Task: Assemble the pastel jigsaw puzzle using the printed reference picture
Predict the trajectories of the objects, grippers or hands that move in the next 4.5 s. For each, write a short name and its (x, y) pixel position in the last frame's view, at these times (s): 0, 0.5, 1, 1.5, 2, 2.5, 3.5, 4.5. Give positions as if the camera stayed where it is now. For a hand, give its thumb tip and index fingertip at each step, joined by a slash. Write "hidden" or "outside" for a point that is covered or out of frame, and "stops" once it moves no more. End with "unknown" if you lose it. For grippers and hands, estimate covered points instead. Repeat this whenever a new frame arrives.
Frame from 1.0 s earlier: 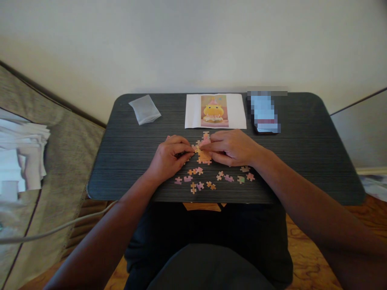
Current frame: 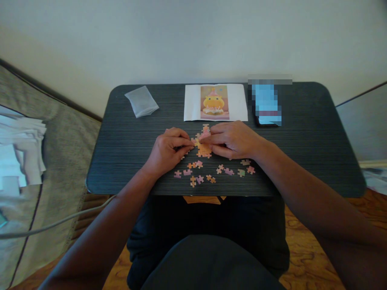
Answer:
left hand: (191, 146)/(196, 148) (191, 145)/(193, 145) (192, 145)/(195, 147) (188, 145)/(189, 145) (187, 144)/(188, 143) (193, 146)/(192, 147) (191, 148)/(193, 142) (190, 149)/(189, 145)

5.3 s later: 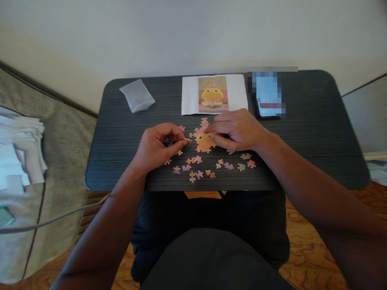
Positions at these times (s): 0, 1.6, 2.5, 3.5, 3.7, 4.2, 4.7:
peach-pink jigsaw piece: (187, 140) (176, 121) (182, 132) (189, 137) stops
left hand: (188, 142)/(183, 142) (176, 119)/(175, 118) (181, 133)/(182, 131) (191, 136)/(191, 138) stops
right hand: (212, 138)/(207, 136) (239, 109)/(241, 118) (248, 100)/(242, 111) stops

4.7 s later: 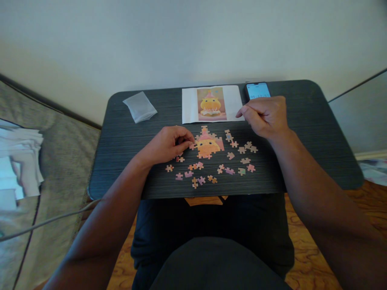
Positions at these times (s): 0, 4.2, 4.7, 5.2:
peach-pink jigsaw piece: (192, 146) (195, 149) (194, 148) (189, 154)
left hand: (194, 145)/(194, 146) (184, 151)/(195, 154) (184, 150)/(197, 150) (185, 150)/(191, 156)

